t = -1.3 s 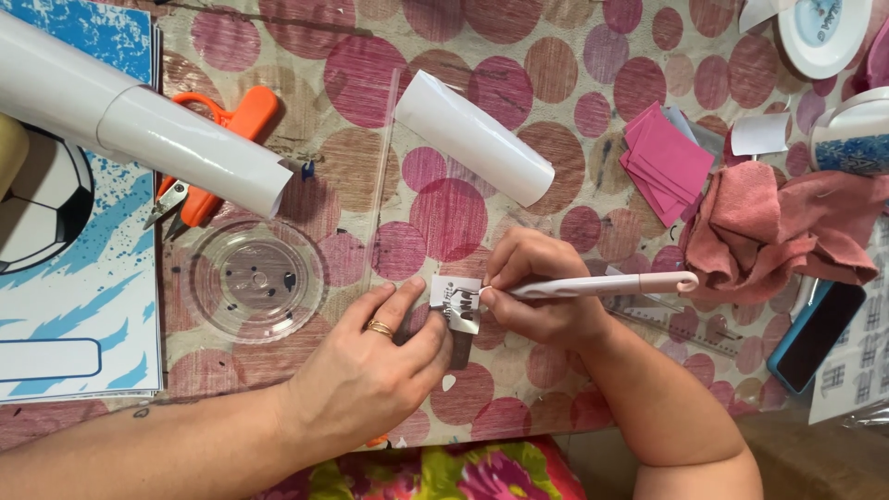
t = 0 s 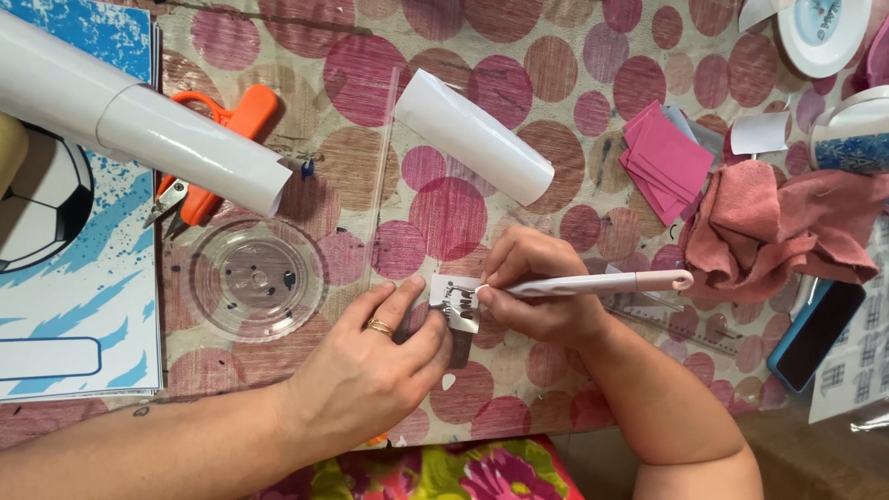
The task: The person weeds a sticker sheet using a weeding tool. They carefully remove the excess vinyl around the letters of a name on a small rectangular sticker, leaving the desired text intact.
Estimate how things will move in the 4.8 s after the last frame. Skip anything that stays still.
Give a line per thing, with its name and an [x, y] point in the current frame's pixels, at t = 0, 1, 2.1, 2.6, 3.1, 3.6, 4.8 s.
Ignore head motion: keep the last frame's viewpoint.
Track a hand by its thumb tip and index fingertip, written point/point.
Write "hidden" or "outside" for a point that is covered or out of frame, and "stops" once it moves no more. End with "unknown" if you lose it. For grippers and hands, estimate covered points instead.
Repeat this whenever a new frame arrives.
white and pink weeding tool: [592, 283] [591, 284] [519, 341] [558, 310] [533, 320] stops
left hand: [431, 349]/[446, 331] [431, 348]/[446, 332] [433, 350]/[448, 330] [430, 348]/[444, 331] [436, 353]/[454, 335] [435, 367]/[454, 336] [436, 375]/[451, 347]
right hand: [477, 293]/[501, 290] [477, 292]/[501, 291] [480, 331]/[465, 310] [501, 281]/[506, 276] [488, 284]/[478, 283] stops

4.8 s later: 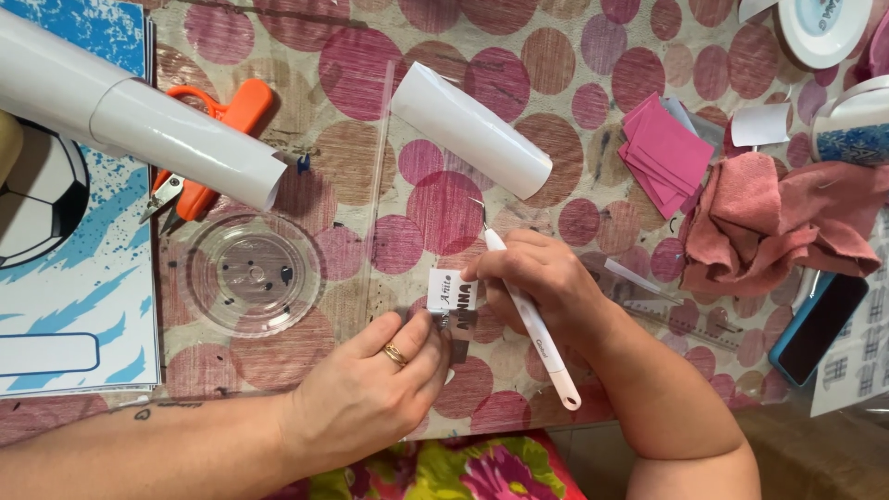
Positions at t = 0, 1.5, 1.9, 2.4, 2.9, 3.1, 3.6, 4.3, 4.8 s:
white and pink weeding tool: [528, 311] [527, 310] [526, 310] [526, 310] [526, 310] [530, 311] [586, 287] [576, 256] [579, 268]
left hand: [434, 369]/[449, 342] [434, 386]/[450, 361] [435, 386]/[452, 362] [436, 389]/[451, 363] [437, 384]/[450, 360] [435, 383]/[445, 368] [435, 380]/[445, 361] [436, 382]/[442, 364] [435, 385]/[437, 370]
right hand: [486, 277]/[473, 275] [486, 272]/[474, 272] [485, 272]/[474, 273] [485, 280]/[475, 272] [485, 277]/[473, 275] [480, 271]/[476, 273] [476, 307]/[483, 295] [473, 296]/[474, 280] [466, 299]/[502, 301]

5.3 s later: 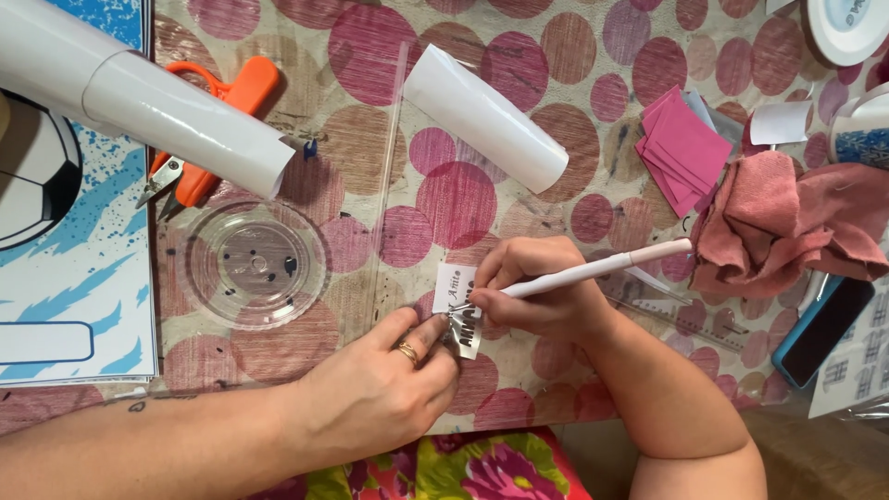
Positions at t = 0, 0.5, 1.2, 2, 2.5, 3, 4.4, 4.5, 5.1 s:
left hand: [445, 379]/[450, 361] [446, 382]/[447, 366] [446, 381]/[447, 367] [446, 382]/[447, 366] [447, 384]/[447, 366] [445, 383]/[448, 365] [447, 400]/[453, 377] stops

